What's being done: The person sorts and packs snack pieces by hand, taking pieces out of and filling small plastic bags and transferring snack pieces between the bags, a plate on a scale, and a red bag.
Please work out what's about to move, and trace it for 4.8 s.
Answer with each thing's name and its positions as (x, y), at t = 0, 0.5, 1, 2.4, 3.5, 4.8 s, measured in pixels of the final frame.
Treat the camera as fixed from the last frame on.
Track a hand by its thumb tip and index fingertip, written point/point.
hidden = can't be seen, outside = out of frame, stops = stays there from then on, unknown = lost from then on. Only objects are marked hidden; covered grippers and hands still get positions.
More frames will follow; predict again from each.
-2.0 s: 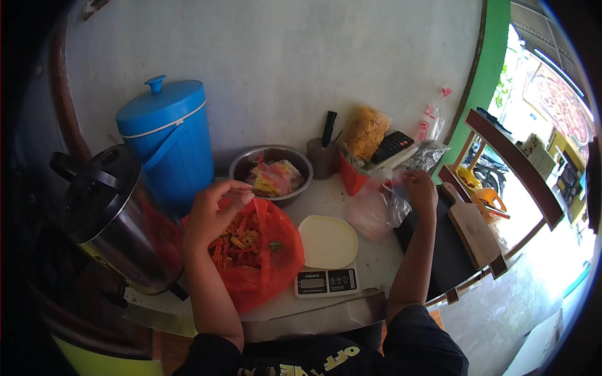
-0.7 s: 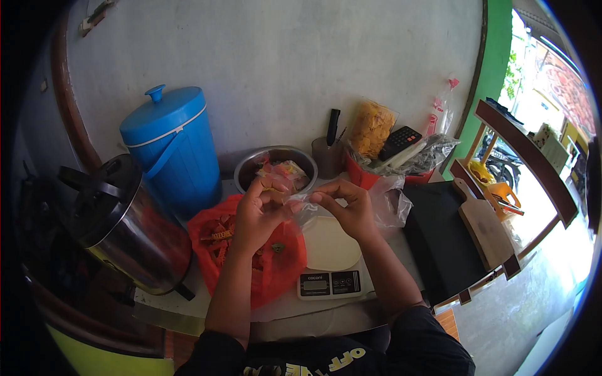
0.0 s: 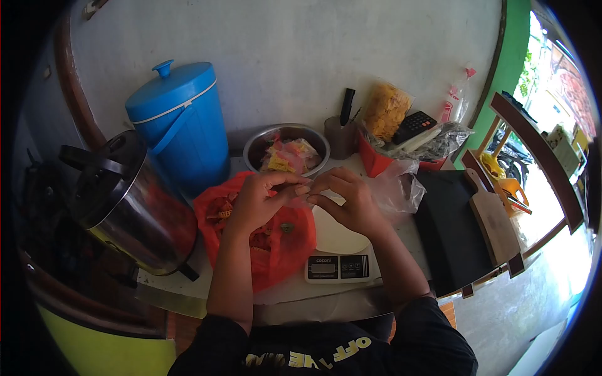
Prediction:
small clear plastic bag: (301, 194) (217, 176) (209, 173) (206, 174) (226, 170) (300, 182)
red snack stick: hidden hidden (321, 217) (361, 234) stops
left hand: (303, 193)/(304, 179) (215, 172)/(210, 164) (205, 171)/(200, 162) (203, 168)/(200, 161) (226, 164)/(221, 156) (304, 180)/(297, 164)
right hand: (313, 201)/(317, 192) (266, 233)/(259, 225) (332, 215)/(328, 205) (241, 227)/(229, 220) (356, 194)/(352, 185) (357, 211)/(352, 202)

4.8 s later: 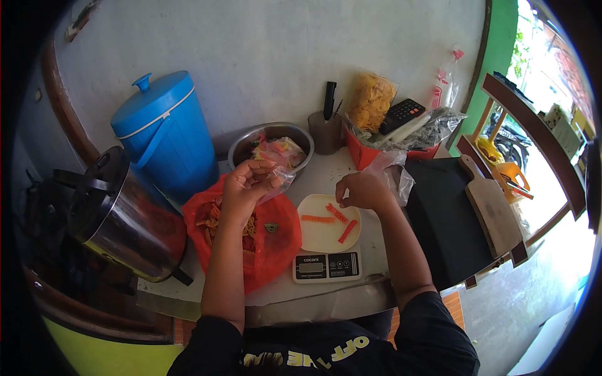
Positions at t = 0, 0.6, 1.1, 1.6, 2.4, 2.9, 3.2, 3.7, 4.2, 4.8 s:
small clear plastic bag: (275, 183) (280, 186) (296, 188) (270, 180) (285, 190) (289, 193) (280, 188) (283, 190) (291, 197) (224, 182)
red snack stick: (347, 231) (347, 231) (347, 231) (347, 231) (347, 231) (347, 231) (346, 234) (329, 201) (307, 187) hidden
orange snack stick: (318, 219) (318, 219) (318, 219) (318, 219) (310, 179) (289, 189) (278, 194) (283, 196) hidden hidden
red snack stick: (337, 213) (322, 171) (306, 177) (274, 187) hidden hidden hidden hidden hidden hidden
left hand: (279, 181)/(271, 165) (281, 184)/(275, 167) (295, 187)/(291, 173) (267, 171)/(261, 160) (286, 184)/(280, 171) (290, 186)/(285, 173) (277, 174)/(271, 163) (281, 179)/(275, 166) (294, 190)/(289, 176) (221, 175)/(218, 162)
right hand: (343, 207)/(338, 198) (327, 170)/(323, 154) (310, 180)/(312, 167) (325, 228)/(325, 213) (329, 182)/(325, 173) (324, 196)/(318, 181) (354, 232)/(346, 214) (341, 209)/(334, 199) (320, 193)/(318, 182) (234, 179)/(229, 171)

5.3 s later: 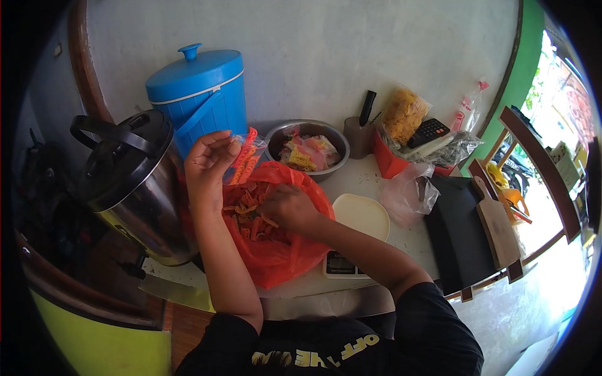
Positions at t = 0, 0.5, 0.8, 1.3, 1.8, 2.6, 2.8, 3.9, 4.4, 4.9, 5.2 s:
small clear plastic bag: (244, 158) (269, 159) (287, 160) (322, 161) (312, 167) (359, 191) (363, 200) (355, 180) (325, 173) (332, 175) (332, 174)
orange snack stick: (248, 167) (271, 167) (287, 169) (324, 168) (319, 173) hidden hidden hidden hidden hidden hidden
left hand: (236, 146)/(226, 133) (262, 147)/(253, 132) (281, 148)/(272, 135) (317, 151)/(309, 137) (304, 147)/(303, 139) (351, 177)/(352, 165) (356, 184)/(355, 169) (351, 179)/(339, 176) (323, 162)/(309, 162) (330, 160)/(318, 160) (330, 159)/(320, 160)
right hand: (272, 215)/(264, 212) (363, 197)/(360, 191) (386, 185)/(381, 179) (386, 192)/(381, 185) (380, 197)/(376, 190) (379, 184)/(378, 158) (381, 184)/(383, 158) (377, 180)/(376, 167) (366, 218)/(349, 221) (367, 212)/(359, 210) (365, 206)/(362, 203)

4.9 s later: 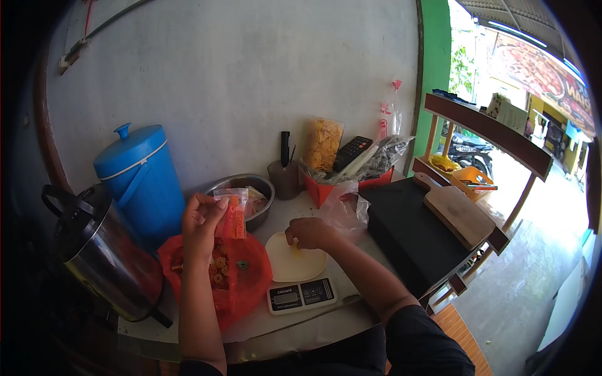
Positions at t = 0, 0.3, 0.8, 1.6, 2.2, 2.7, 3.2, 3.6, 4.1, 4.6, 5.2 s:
small clear plastic bag: (230, 213) (230, 212) (246, 214) (266, 221) (257, 222) (254, 224) (254, 225) (254, 221) (254, 226) (255, 227) (261, 231)
curved yellow snack piece: (295, 244) (287, 243) (282, 192) (285, 205) (278, 214) (283, 196) (273, 200) (265, 207) (262, 216) stops
left hand: (223, 200)/(215, 203) (224, 200)/(217, 203) (242, 208)/(232, 204) (254, 215)/(249, 206) (248, 210)/(242, 207) (248, 211)/(242, 212) (250, 214)/(241, 211) (251, 217)/(240, 206) (252, 217)/(244, 207) (250, 212)/(243, 207) (254, 214)/(251, 213)
right hand: (301, 244)/(293, 244) (296, 239)/(293, 237) (291, 193)/(289, 184) (278, 206)/(276, 199) (278, 211)/(269, 198) (289, 204)/(274, 186) (287, 197)/(271, 188) (278, 208)/(273, 198) (273, 211)/(267, 204) (271, 211)/(268, 201) (271, 215)/(272, 207)

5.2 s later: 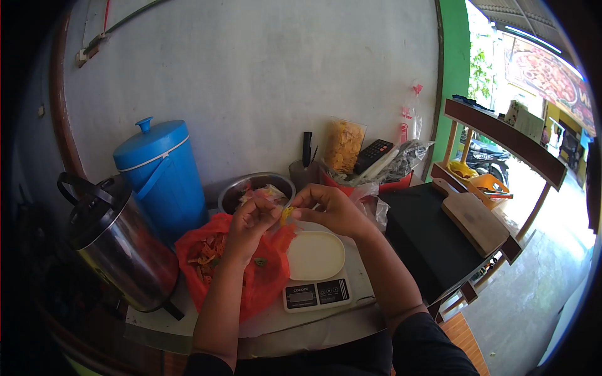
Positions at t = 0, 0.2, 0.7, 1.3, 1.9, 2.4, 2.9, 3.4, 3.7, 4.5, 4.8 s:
small clear plastic bag: (283, 228) (285, 227) (275, 224) (287, 225) (300, 231) (304, 239) (292, 242) (282, 209) (282, 212) (286, 211) (284, 205)
curved yellow snack piece: (286, 213) (285, 212) (279, 216) (282, 214) (286, 215) (285, 225) (283, 212) (281, 200) (287, 207) (287, 205) (287, 196)
left hand: (277, 211)/(275, 210) (278, 212)/(277, 211) (274, 207)/(271, 209) (274, 203)/(274, 206) (287, 224)/(283, 210) (291, 230)/(283, 224) (281, 226)/(275, 227) (285, 220)/(275, 190) (284, 228)/(274, 204) (271, 208)/(271, 202) (261, 198)/(272, 195)
right hand: (294, 213)/(296, 205) (291, 213)/(295, 208) (294, 222)/(289, 212) (297, 212)/(290, 206) (299, 214)/(297, 206) (296, 218)/(295, 212) (290, 220)/(293, 214) (297, 208)/(299, 205) (305, 205)/(307, 204) (304, 212)/(301, 203) (304, 203)/(301, 192)

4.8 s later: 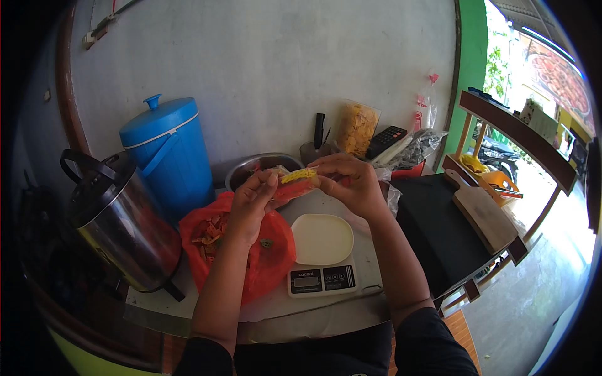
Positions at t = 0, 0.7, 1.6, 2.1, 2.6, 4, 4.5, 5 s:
small clear plastic bag: (294, 184) (284, 191) (286, 208) (296, 200) (298, 198) (301, 196) (301, 203) (295, 202)
curved yellow snack piece: (298, 175) (287, 185) (290, 200) (293, 189) (294, 191) (297, 189) (298, 196) (295, 195)
left hand: (271, 176)/(282, 174) (273, 177)/(283, 175) (285, 186)/(282, 188) (292, 187)/(293, 183) (291, 190)/(292, 188) (284, 187)/(286, 183) (288, 192)/(289, 190) (290, 190)/(287, 191)
right hand: (316, 182)/(313, 171) (305, 200)/(299, 179) (303, 207)/(296, 196) (310, 185)/(308, 175) (307, 188)/(305, 175) (308, 181)/(307, 172) (306, 193)/(309, 186) (298, 195)/(302, 191)

